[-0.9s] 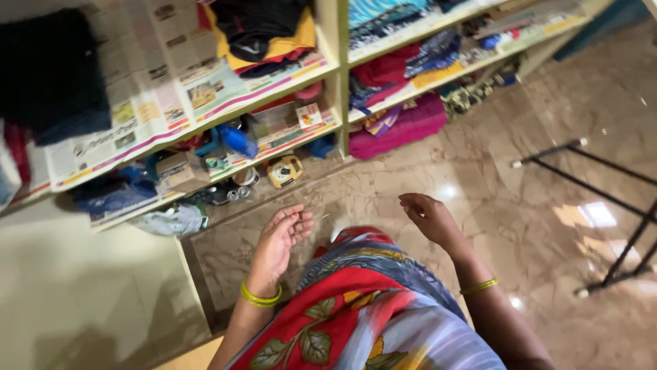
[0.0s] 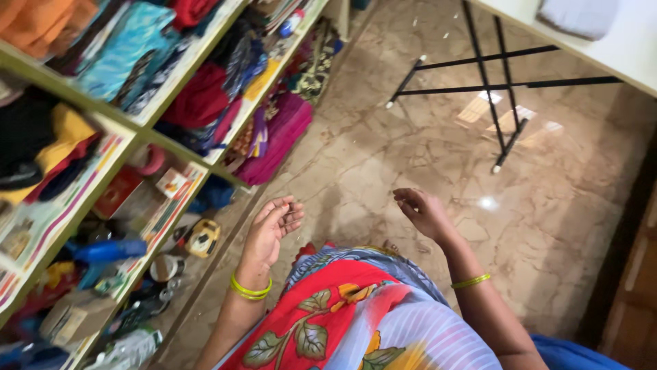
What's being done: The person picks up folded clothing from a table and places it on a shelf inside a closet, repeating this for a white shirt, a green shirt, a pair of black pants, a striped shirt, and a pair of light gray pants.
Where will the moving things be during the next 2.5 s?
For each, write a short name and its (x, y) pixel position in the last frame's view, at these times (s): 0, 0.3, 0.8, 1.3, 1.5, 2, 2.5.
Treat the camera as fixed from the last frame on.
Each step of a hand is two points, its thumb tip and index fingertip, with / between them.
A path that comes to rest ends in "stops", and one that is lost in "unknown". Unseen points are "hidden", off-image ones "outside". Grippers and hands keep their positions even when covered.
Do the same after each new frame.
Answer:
left hand: (284, 208)/(292, 200) (330, 187)/(337, 181) (376, 159)/(383, 156) (417, 99)/(424, 97) (432, 80)/(438, 79) (471, 61)/(475, 62) (491, 51)/(494, 50)
right hand: (401, 203)/(397, 192) (447, 200)/(444, 189) (495, 195)/(493, 185) (544, 164)/(542, 155) (570, 145)/(567, 137) outside outside

